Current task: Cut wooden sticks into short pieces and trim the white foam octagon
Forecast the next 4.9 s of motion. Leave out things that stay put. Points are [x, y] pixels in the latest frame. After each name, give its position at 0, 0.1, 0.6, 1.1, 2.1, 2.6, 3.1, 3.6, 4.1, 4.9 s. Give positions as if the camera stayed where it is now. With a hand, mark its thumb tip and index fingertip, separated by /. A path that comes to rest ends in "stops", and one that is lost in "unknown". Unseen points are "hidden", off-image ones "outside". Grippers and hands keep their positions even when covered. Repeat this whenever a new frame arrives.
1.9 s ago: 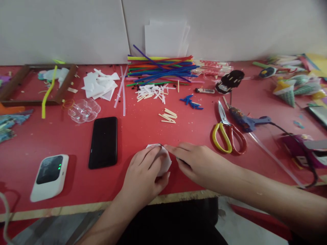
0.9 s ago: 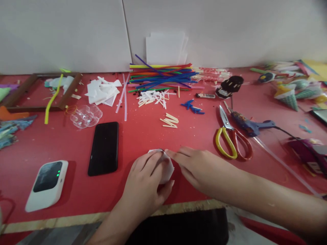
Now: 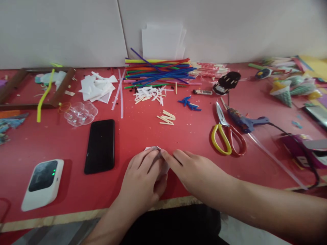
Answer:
black and green utility knife: [179, 167] [179, 166] [179, 163] [177, 163] [180, 163] [179, 161] [179, 164] [184, 166] [194, 174] [208, 145]
left hand: [162, 173]/[165, 156] [162, 173]/[164, 156] [162, 171]/[164, 155] [162, 172]/[165, 155] [162, 170]/[162, 153] [162, 170]/[162, 154] [161, 170]/[161, 154] [161, 170]/[163, 154] [162, 170]/[163, 154] [165, 176]/[157, 146]
right hand: [180, 167]/[163, 152] [180, 168]/[163, 152] [183, 170]/[169, 162] [185, 169]/[168, 161] [184, 168]/[163, 153] [179, 163]/[162, 150] [182, 166]/[161, 151] [186, 168]/[166, 156] [195, 175]/[173, 162] [181, 148]/[183, 144]

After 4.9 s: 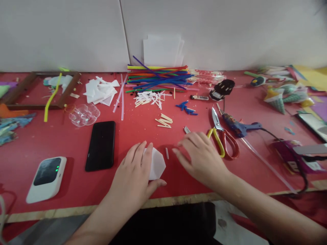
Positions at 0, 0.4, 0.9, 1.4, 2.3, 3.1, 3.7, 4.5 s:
white foam octagon: [154, 163] [142, 124] [150, 117] [161, 120] [162, 113] [164, 114] [157, 123] [158, 117]
black and green utility knife: [197, 146] [203, 157] stops
small white foam strip: [167, 153] [160, 137] hidden hidden hidden hidden hidden hidden
left hand: [160, 176]/[154, 147] [150, 134]/[134, 103] [162, 131]/[140, 100] [151, 121]/[147, 111] [157, 133]/[144, 100] [153, 129]/[144, 106] [154, 127]/[147, 108] [147, 127]/[146, 128]
right hand: [176, 149]/[179, 146] [169, 137]/[164, 136] [161, 119]/[164, 126] [176, 115]/[176, 124] [174, 125]/[176, 100] [172, 131]/[176, 99] [167, 138]/[165, 108] [180, 121]/[176, 115]

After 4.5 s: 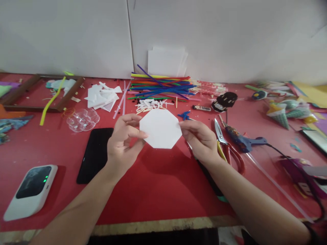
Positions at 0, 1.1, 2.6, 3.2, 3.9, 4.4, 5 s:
white foam octagon: [160, 128] [166, 146] [160, 130] [165, 130] [170, 132] stops
left hand: [148, 137]/[147, 138] [161, 145]/[158, 127] [153, 134]/[148, 116] [152, 132]/[149, 122] [155, 138]/[154, 129] [154, 140]/[150, 138] [150, 138]/[142, 137]
right hand: [183, 133]/[179, 127] [173, 138]/[167, 128] [176, 133]/[175, 137] [178, 129]/[175, 127] [182, 124]/[178, 123] [182, 124]/[177, 122] [174, 137]/[175, 118]

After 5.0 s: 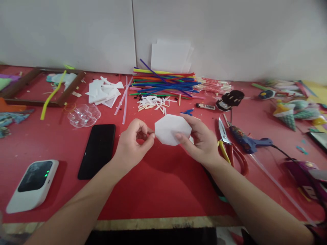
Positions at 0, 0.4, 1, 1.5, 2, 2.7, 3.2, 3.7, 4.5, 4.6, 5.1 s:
white foam octagon: [172, 129] [169, 134] [189, 116] [174, 125] [170, 130] [169, 132] [166, 129] [150, 127] [151, 128] [155, 131] [152, 134]
left hand: [152, 136]/[144, 135] [149, 136]/[143, 136] [152, 101]/[157, 96] [169, 129]/[163, 117] [152, 133]/[153, 130] [150, 135]/[149, 131] [153, 130]/[149, 121] [152, 134]/[139, 112] [147, 129]/[137, 124] [150, 130]/[141, 125] [157, 137]/[145, 120]
right hand: [177, 136]/[179, 116] [177, 140]/[179, 123] [194, 122]/[200, 107] [186, 128]/[187, 114] [183, 131]/[179, 122] [182, 132]/[178, 124] [184, 132]/[177, 134] [175, 137]/[172, 136] [171, 142]/[167, 133] [172, 140]/[169, 137] [176, 134]/[170, 133]

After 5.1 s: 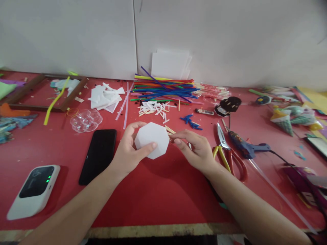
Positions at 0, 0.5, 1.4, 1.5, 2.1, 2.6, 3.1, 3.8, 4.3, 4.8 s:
white foam octagon: [152, 140] [155, 160] [155, 176] stops
black and green utility knife: [214, 189] [214, 189] [194, 187] [192, 187] [183, 186] [182, 183] [183, 185] [182, 186] [180, 184] [185, 192]
left hand: [157, 143]/[145, 126] [153, 152]/[147, 148] [159, 192]/[167, 174] [158, 192]/[166, 174] [159, 193]/[165, 173] [158, 190]/[163, 175] [157, 191]/[163, 175] [160, 190]/[164, 170] stops
right hand: [176, 141]/[169, 139] [193, 132]/[189, 129] [183, 180]/[174, 169] [182, 180]/[171, 166] [178, 182]/[161, 167] [176, 178]/[161, 164] [176, 179]/[161, 164] [174, 179]/[160, 165] [173, 178]/[160, 165] [178, 184]/[162, 167]

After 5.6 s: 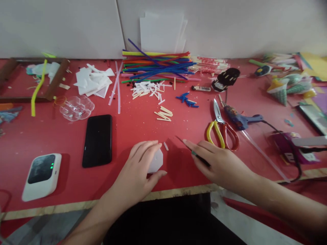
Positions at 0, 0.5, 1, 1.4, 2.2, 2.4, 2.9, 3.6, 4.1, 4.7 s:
white foam octagon: [152, 158] [148, 156] [144, 156] [144, 157] [153, 162] [153, 163] [155, 163] stops
black and green utility knife: [203, 161] [199, 156] [200, 163] [200, 163] [197, 159] [195, 165] [190, 172] [184, 167] [182, 169] [183, 170]
small white foam strip: [166, 146] [166, 146] [161, 136] hidden hidden hidden hidden hidden hidden hidden
left hand: [163, 168]/[161, 145] [153, 172]/[140, 141] [154, 170]/[134, 141] [147, 171]/[136, 147] [160, 172]/[144, 149] [169, 180]/[146, 153] [158, 176]/[158, 162] [160, 176]/[163, 163] [160, 174]/[165, 159] [160, 174]/[165, 158]
right hand: [195, 156]/[182, 141] [170, 151]/[168, 142] [163, 136]/[166, 136] [159, 89]/[157, 87] [194, 157]/[188, 148] [191, 161]/[184, 153] [184, 165]/[172, 151] [179, 159]/[165, 149] [179, 164]/[166, 152] [180, 163]/[167, 152]

